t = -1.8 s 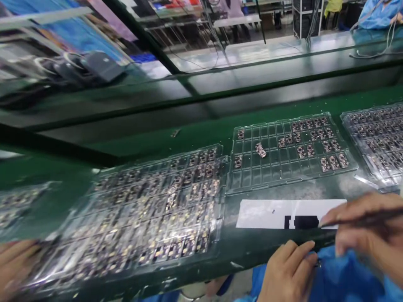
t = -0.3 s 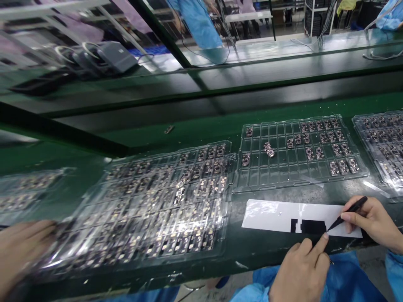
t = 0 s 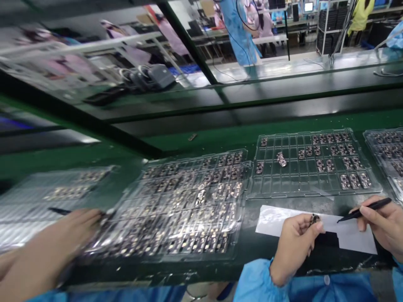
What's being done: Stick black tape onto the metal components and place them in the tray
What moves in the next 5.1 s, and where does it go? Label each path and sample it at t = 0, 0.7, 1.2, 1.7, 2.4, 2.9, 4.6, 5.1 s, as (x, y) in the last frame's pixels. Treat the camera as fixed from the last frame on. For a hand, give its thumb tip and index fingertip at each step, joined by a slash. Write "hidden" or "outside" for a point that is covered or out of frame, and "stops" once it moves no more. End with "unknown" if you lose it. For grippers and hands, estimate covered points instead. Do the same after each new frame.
black tweezers: (365, 210) (353, 203) (344, 205) (339, 207) (337, 207) (337, 208) hidden (358, 203)
small metal component: (314, 220) (305, 217) (310, 216) (313, 216) (314, 217) (314, 218) (233, 130) (233, 130)
small metal component: (283, 162) (283, 162) (283, 162) (283, 162) (283, 162) (283, 162) (277, 160) (294, 217)
left hand: (321, 224)/(321, 233) (318, 222)/(313, 220) (320, 223)/(318, 227) (320, 221)/(318, 227) (320, 224)/(324, 224) (318, 231)/(321, 231) (277, 168)/(275, 161) (299, 231)/(295, 219)
right hand: (359, 207)/(358, 210) (350, 198)/(348, 203) (338, 203)/(338, 207) (332, 206)/(335, 210) (328, 205)/(332, 211) (328, 209)/(332, 214) unknown

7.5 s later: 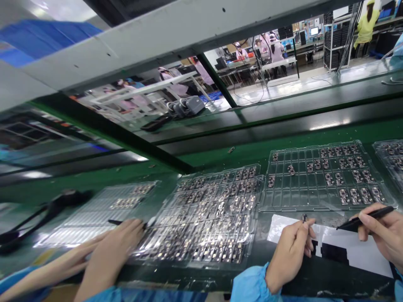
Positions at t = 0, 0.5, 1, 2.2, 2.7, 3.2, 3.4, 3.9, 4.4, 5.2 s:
black tweezers: hidden (353, 218) (350, 223) (351, 223) (351, 216) (356, 214) (357, 221) (369, 246) (371, 248) (359, 208)
small metal component: (305, 220) (326, 227) (322, 228) (318, 228) (275, 171) (251, 145) stops
left hand: (310, 221)/(317, 241) (333, 237)/(334, 242) (332, 246)/(336, 241) (333, 241)/(334, 241) (283, 178)/(282, 179) (252, 153)/(248, 151) (306, 238)/(308, 239) (345, 284)/(351, 268) (344, 282)/(351, 269) (295, 172)/(289, 175)

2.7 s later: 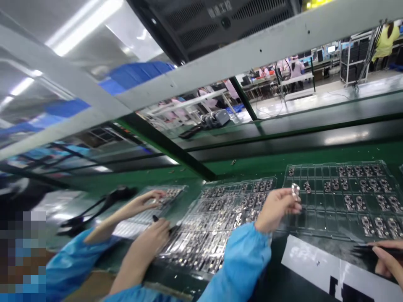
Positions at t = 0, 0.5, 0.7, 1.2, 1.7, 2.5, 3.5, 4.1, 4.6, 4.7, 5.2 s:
black tweezers: (378, 250) (385, 248) (387, 258) outside outside (388, 242) (378, 244) (372, 248) (374, 248) (376, 249) (384, 242)
small metal component: (296, 192) (250, 172) stops
small metal component: (307, 186) (307, 186) (307, 186) (307, 186) (307, 186) (306, 183) (349, 254) (348, 253) (346, 252) (346, 252) (314, 200)
left hand: (301, 196)/(299, 197) (271, 168)/(268, 165) (325, 269)/(327, 271) outside outside (312, 189)/(305, 191) (360, 268)/(360, 263) (359, 273)/(359, 265) (359, 269)/(357, 272) (358, 268)/(356, 269) (318, 205)/(316, 202)
right hand: (377, 253)/(374, 249) (374, 248)/(371, 249) (375, 254)/(375, 260) (391, 289)/(394, 294) (392, 290)/(396, 298) (381, 238)/(377, 245) (369, 238)/(371, 244) (362, 243)/(366, 251) (364, 245)/(366, 252) (364, 245)/(367, 252) (377, 240)/(374, 241)

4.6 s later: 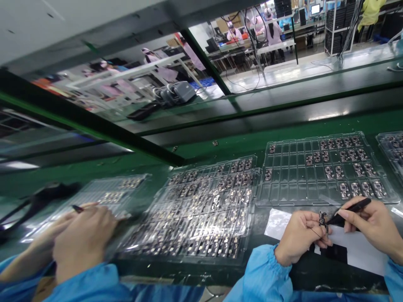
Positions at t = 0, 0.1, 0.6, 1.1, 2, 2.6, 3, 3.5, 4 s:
black tweezers: (348, 211) (351, 212) (357, 205) (359, 207) (365, 233) (371, 227) (368, 226) (381, 237) (382, 263)
small metal component: (324, 220) (324, 220) (292, 174) (255, 139) stops
small black tape piece: hidden hidden hidden hidden hidden (349, 244) (346, 244) (341, 238) (342, 238)
left hand: (334, 231)/(332, 232) (333, 230)/(332, 230) (298, 179)/(297, 177) (242, 144)/(240, 144) (342, 274)/(347, 253) (340, 253)/(348, 251) (349, 248)/(348, 259) (343, 243)/(341, 257) (347, 239)/(344, 258)
right hand: (340, 210)/(342, 215) (340, 210)/(342, 215) (352, 204)/(348, 205) (348, 204)/(345, 205) (357, 232)/(360, 234) (365, 222)/(367, 227) (362, 221)/(365, 225) (370, 237)/(369, 235) (373, 264)/(367, 259)

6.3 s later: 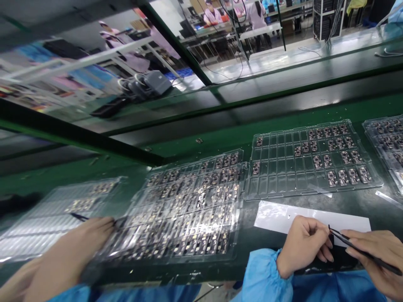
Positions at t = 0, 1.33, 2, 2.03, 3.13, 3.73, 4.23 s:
black tweezers: (365, 252) hidden (311, 219) (311, 216) (354, 207) (352, 216) (351, 216)
small black tape piece: (329, 226) (287, 228) (289, 228) (290, 225) (292, 218) stops
left hand: (333, 229)/(331, 247) (290, 231)/(287, 244) (290, 235)/(294, 242) (289, 235)/(293, 240) (291, 237)/(295, 227) (331, 253)/(334, 235) (330, 253)/(334, 237)

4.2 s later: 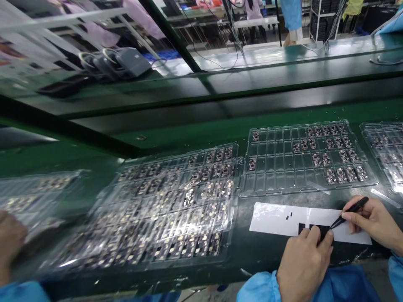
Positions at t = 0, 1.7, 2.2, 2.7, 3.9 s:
black tweezers: (349, 212) (356, 170) (356, 164) (352, 171) (332, 185)
small metal component: (297, 148) (293, 148) (282, 137) (303, 189) (308, 194)
left hand: (329, 249)/(332, 234) (296, 159)/(294, 153) (289, 142)/(282, 149) (310, 196)/(303, 196) (316, 199)/(313, 195)
right hand: (342, 213)/(345, 214) (352, 166)/(346, 171) (356, 161)/(353, 166) (350, 167)/(347, 171) (323, 183)/(324, 187)

